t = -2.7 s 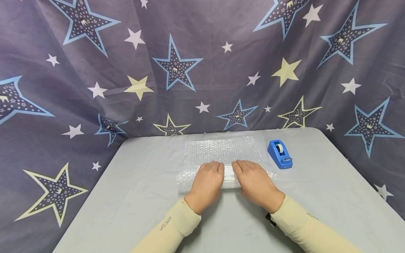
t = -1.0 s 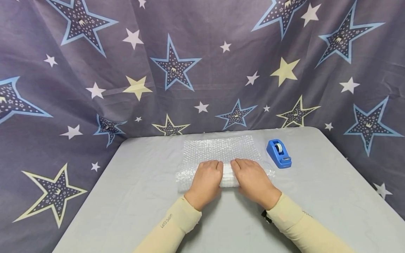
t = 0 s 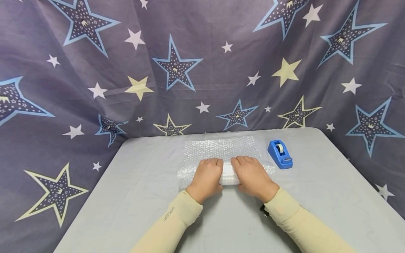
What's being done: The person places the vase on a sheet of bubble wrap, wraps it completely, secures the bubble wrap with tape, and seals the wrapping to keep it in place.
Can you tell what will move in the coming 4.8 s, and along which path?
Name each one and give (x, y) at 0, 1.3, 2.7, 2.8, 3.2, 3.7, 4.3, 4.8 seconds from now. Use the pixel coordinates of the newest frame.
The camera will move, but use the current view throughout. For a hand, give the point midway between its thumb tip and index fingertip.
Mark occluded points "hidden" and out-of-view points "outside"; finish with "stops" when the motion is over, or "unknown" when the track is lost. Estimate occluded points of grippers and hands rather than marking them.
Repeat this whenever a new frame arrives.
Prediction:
left hand: (213, 175) (214, 170) (213, 168) (213, 168) (212, 168) (212, 167) (212, 165) (210, 170)

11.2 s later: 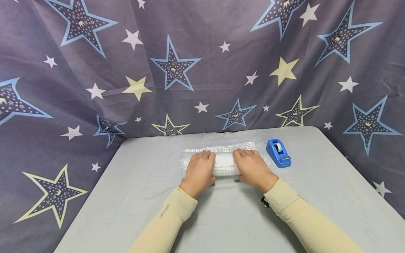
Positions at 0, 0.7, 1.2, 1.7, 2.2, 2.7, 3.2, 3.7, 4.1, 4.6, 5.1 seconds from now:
bubble wrap around a white vase: (224, 163) (225, 162) (226, 174) (227, 179) (227, 179) (226, 177) (226, 176) stops
left hand: (206, 165) (205, 165) (203, 175) (204, 182) (203, 180) (204, 176) (203, 179) (204, 178) (207, 177) (206, 174) (205, 173)
right hand: (232, 167) (233, 165) (237, 175) (238, 179) (237, 179) (236, 175) (238, 176) (236, 174) (236, 175) (235, 173) (232, 173)

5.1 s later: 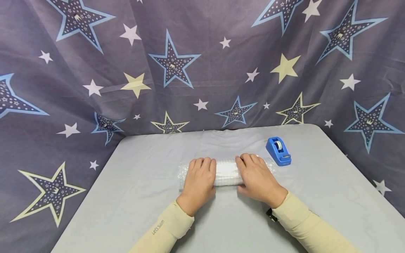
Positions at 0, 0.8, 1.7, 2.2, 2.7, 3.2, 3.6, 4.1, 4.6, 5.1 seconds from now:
bubble wrap around a white vase: (227, 172) (226, 171) (226, 169) (226, 169) (226, 167) (226, 165) (226, 164) stops
left hand: (205, 172) (204, 171) (205, 170) (204, 166) (203, 163) stops
right hand: (232, 171) (232, 169) (234, 169) (234, 167) (233, 163) stops

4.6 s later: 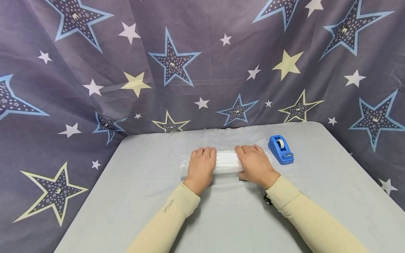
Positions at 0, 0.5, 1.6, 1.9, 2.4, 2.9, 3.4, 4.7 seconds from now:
bubble wrap around a white vase: (227, 162) (227, 161) (230, 181) (230, 181) (230, 179) (229, 177) (229, 176) (228, 173)
left hand: (204, 160) (204, 162) (204, 182) (205, 183) (205, 180) (204, 178) (204, 176) (206, 174)
right hand: (233, 162) (234, 162) (240, 180) (241, 181) (240, 179) (238, 176) stops

